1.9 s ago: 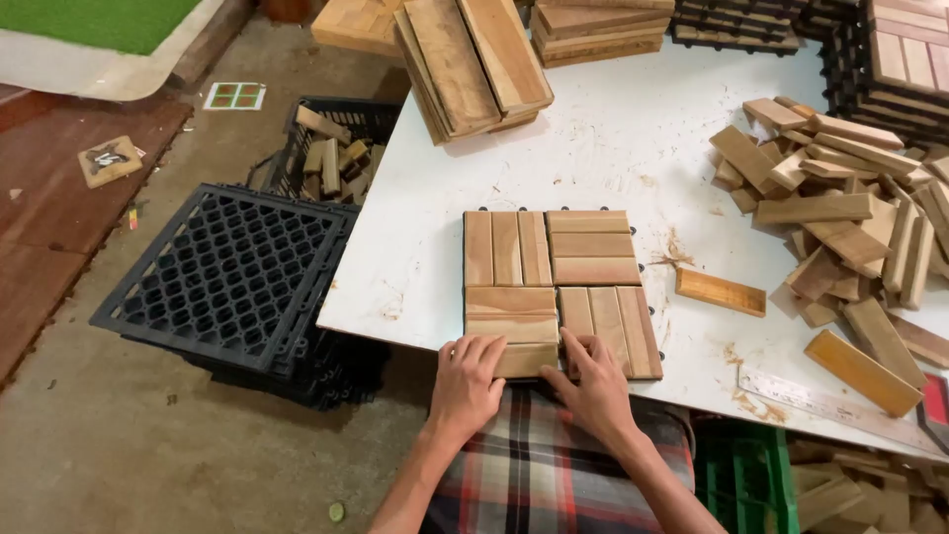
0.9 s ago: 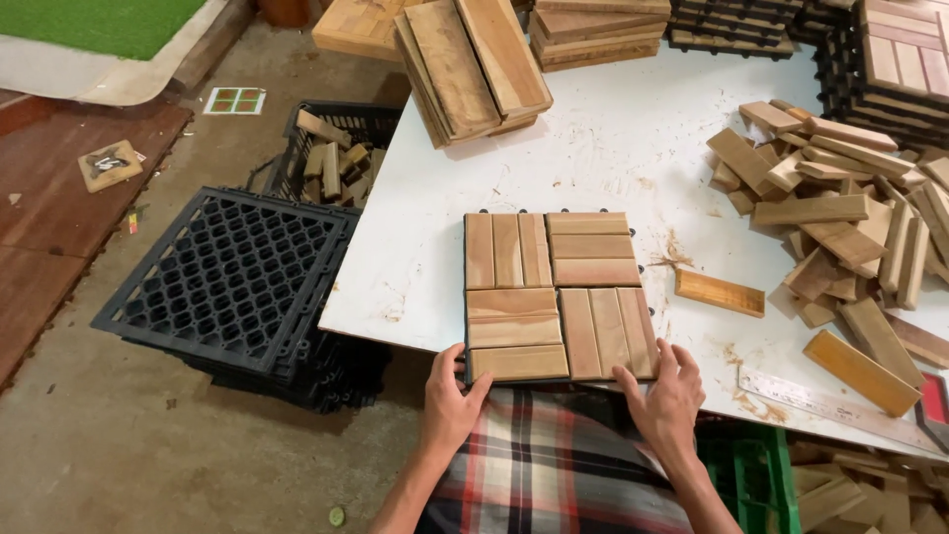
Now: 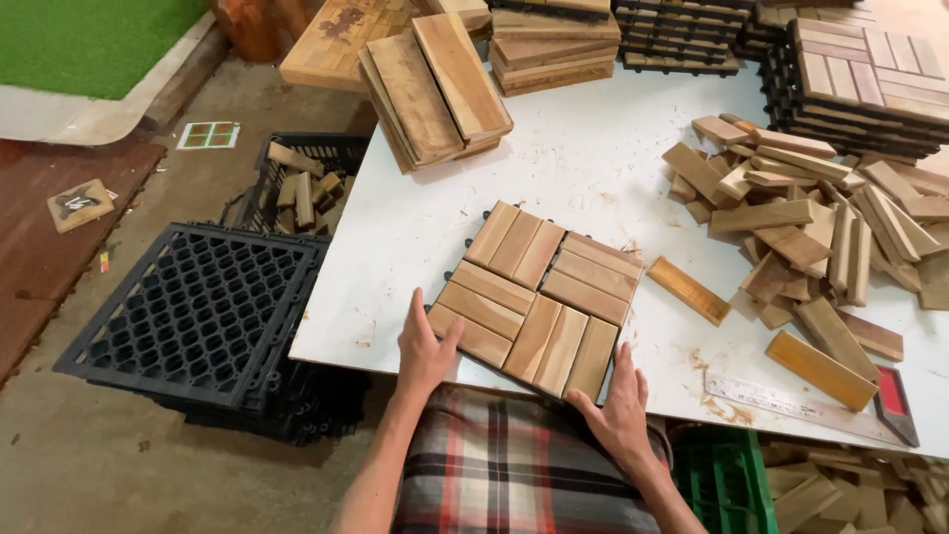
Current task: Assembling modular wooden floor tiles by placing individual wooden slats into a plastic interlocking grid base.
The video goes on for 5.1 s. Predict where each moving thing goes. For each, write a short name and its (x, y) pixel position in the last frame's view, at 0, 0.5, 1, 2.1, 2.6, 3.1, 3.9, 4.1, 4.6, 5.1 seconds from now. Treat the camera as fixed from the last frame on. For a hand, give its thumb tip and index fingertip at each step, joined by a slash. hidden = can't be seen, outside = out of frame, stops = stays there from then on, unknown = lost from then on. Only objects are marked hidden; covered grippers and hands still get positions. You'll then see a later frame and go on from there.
left hand: (460, 322)/(418, 290) (474, 372)/(464, 352) (518, 349)/(496, 309) (513, 350)/(489, 306) (516, 348)/(492, 309) (517, 349)/(493, 309) (515, 348)/(491, 309) (515, 349)/(491, 309) (511, 347)/(488, 306) (484, 351)/(464, 312)
right hand: (571, 391)/(622, 344) (551, 370)/(614, 303) (539, 352)/(559, 317) (641, 401)/(637, 375) (564, 338)/(585, 306) (541, 338)/(573, 303) (539, 339)/(553, 309) (545, 348)/(558, 318) (559, 374)/(567, 337) (561, 392)/(573, 346)

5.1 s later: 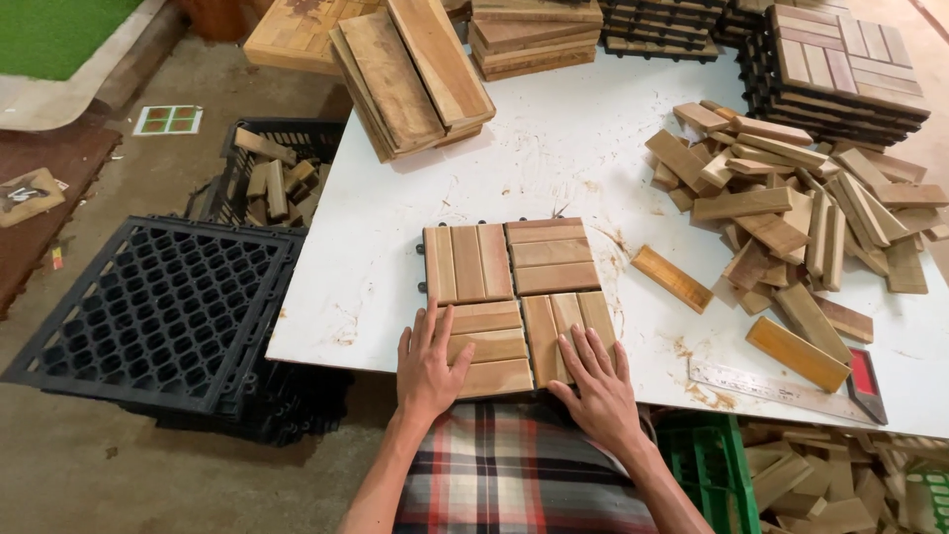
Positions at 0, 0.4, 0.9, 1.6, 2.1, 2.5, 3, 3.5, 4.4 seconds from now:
wooden deck tile on black plastic base: (519, 303) (517, 301) (517, 302) (517, 302) (520, 302) (532, 291) (563, 223) (567, 179) (566, 136)
orange wooden slat: (672, 279) (672, 279) (672, 279) (672, 279) (672, 279) (672, 279) (680, 277) (687, 268) (687, 268)
left hand: (471, 346)/(450, 306) (516, 388)/(490, 332) (509, 397)/(485, 337) (478, 400)/(472, 354) (458, 400)/(438, 360) (467, 385)/(449, 338) (492, 288)/(475, 251) (505, 241)/(486, 205) (507, 184)/(493, 165)
right hand: (550, 384)/(561, 338) (550, 384)/(559, 338) (550, 386)/(560, 338) (568, 396)/(575, 348) (598, 398)/(626, 354) (597, 387)/(633, 347) (609, 305)/(648, 281) (612, 253)/(650, 228) (607, 199)/(637, 180)

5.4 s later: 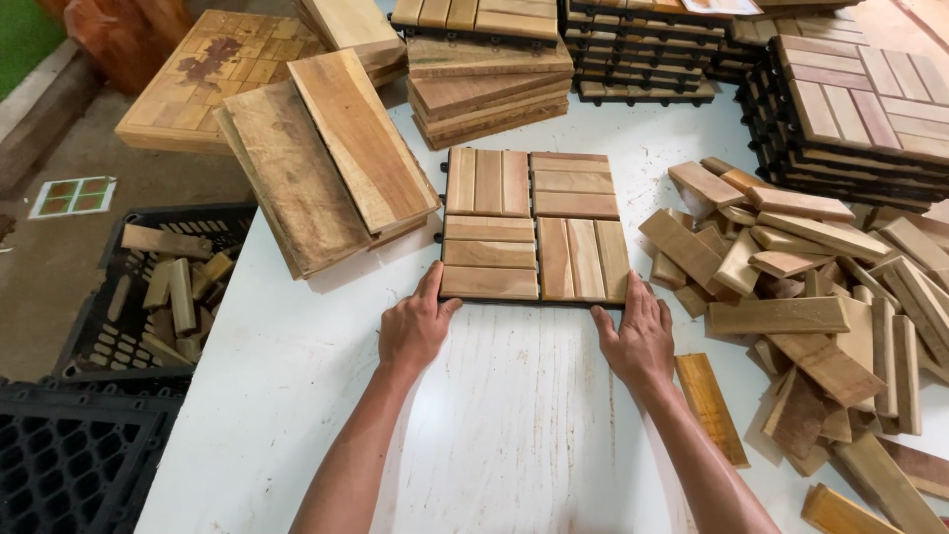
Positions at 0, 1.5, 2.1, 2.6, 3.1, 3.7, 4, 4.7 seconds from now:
wooden deck tile on black plastic base: (534, 223) (500, 457) (503, 470) (503, 489) (503, 489) (503, 489) (503, 489) (502, 467)
left hand: (459, 298)/(439, 267) outside outside outside outside outside (527, 504)/(535, 497) (423, 365)/(403, 330)
right hand: (594, 308)/(631, 272) outside outside outside outside outside outside outside

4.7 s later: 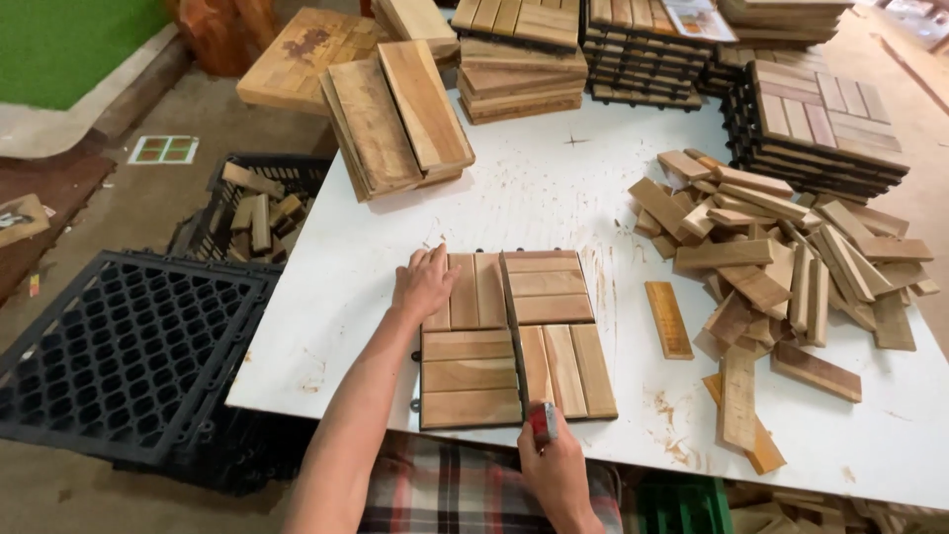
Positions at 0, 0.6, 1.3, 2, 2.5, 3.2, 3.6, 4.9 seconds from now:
wooden deck tile on black plastic base: (512, 334) (504, 354) (504, 353) (504, 353) (504, 353) (504, 353) (504, 353) (495, 358)
metal try square with red handle: (522, 368) (549, 360) (536, 351) (536, 351) (538, 352) (536, 351) (537, 352) (629, 349)
left hand: (458, 267)/(444, 245) (408, 365)/(390, 372) (433, 324)/(428, 330) (430, 321)/(424, 324) (428, 323)/(419, 329) (427, 321)/(419, 325) (425, 323)/(418, 326) (428, 477)/(416, 452)
right hand: (529, 427)/(526, 413) (602, 385)/(604, 367) (596, 363)/(598, 358) (597, 365)/(603, 360) (601, 366)/(604, 362) (598, 364)/(605, 358) (598, 364)/(605, 358) (644, 404)/(650, 390)

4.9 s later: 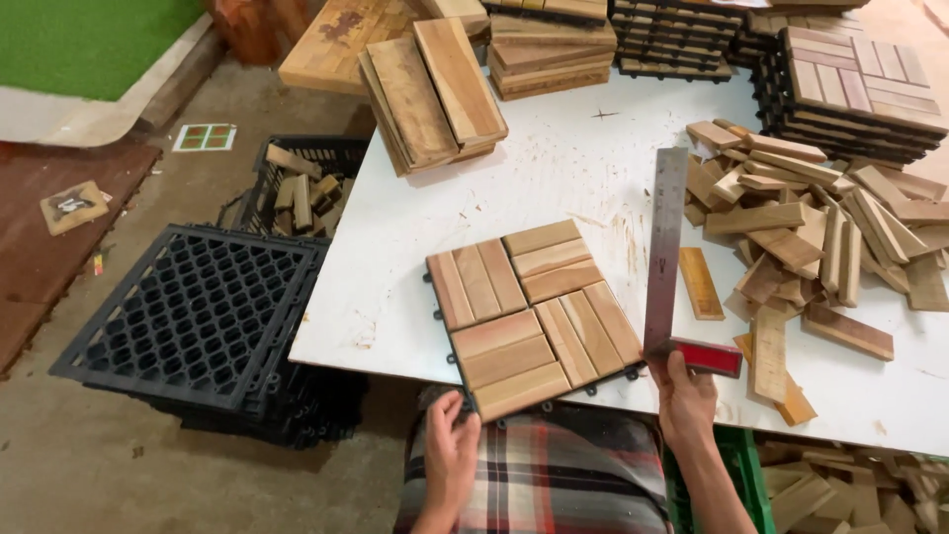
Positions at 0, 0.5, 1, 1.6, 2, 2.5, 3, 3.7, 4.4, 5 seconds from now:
wooden deck tile on black plastic base: (531, 311) (532, 326) (532, 329) (532, 327) (532, 327) (532, 327) (532, 327) (534, 330) (542, 341) (539, 340)
metal try square with red handle: (663, 294) (604, 339) (571, 341) (561, 337) stops
left hand: (473, 416)/(459, 397) (488, 380)/(490, 376) (476, 299)/(451, 268) (477, 301)/(462, 267) (478, 302)/(473, 263) (478, 302)/(474, 268) (479, 302)/(473, 268) (479, 309)/(458, 283) (463, 339)/(455, 343) (452, 334)/(449, 339)
right hand: (675, 353)/(680, 342) (655, 383)/(653, 378) (618, 383)/(618, 372) (611, 381)/(613, 374) (608, 377)/(611, 376) (607, 374)/(617, 375) (611, 373)/(615, 367) (613, 370)/(619, 367) (628, 323)/(633, 317) (628, 332)/(628, 322)

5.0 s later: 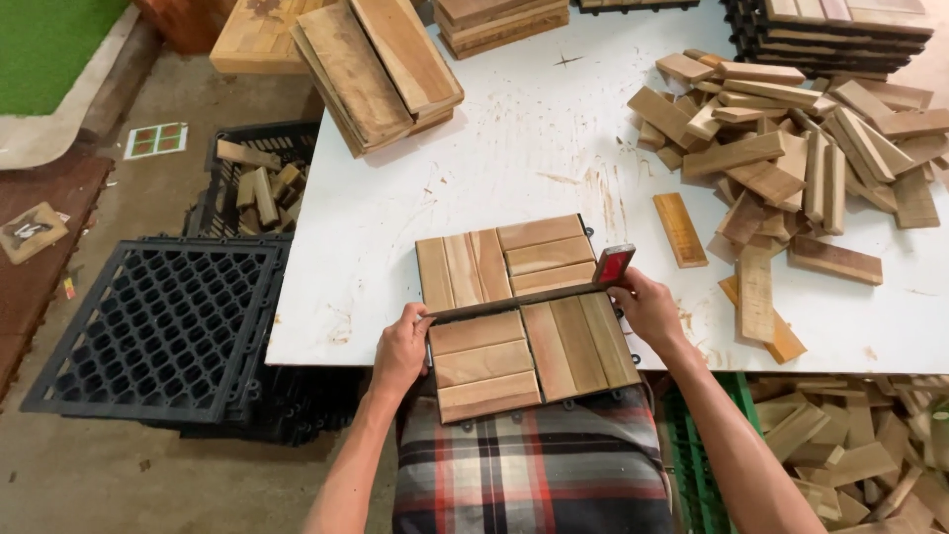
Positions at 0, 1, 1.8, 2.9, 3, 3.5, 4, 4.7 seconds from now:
metal try square with red handle: (543, 297) (538, 314) (595, 340) (515, 335) (514, 331) (512, 330) (604, 306) (680, 279)
left hand: (428, 316)/(427, 321) (396, 280)/(398, 277) (528, 313)/(511, 289) (498, 311)/(504, 294) (498, 310)/(501, 283) (500, 309)/(506, 283) (510, 309)/(504, 285) (517, 314)/(509, 287)
right hand: (609, 290)/(609, 279) (604, 340)/(604, 321) (610, 391)/(614, 365) (525, 384)/(526, 366) (522, 384)/(522, 363) (521, 382)/(522, 360) (611, 359)/(616, 334) (665, 330)/(703, 305)

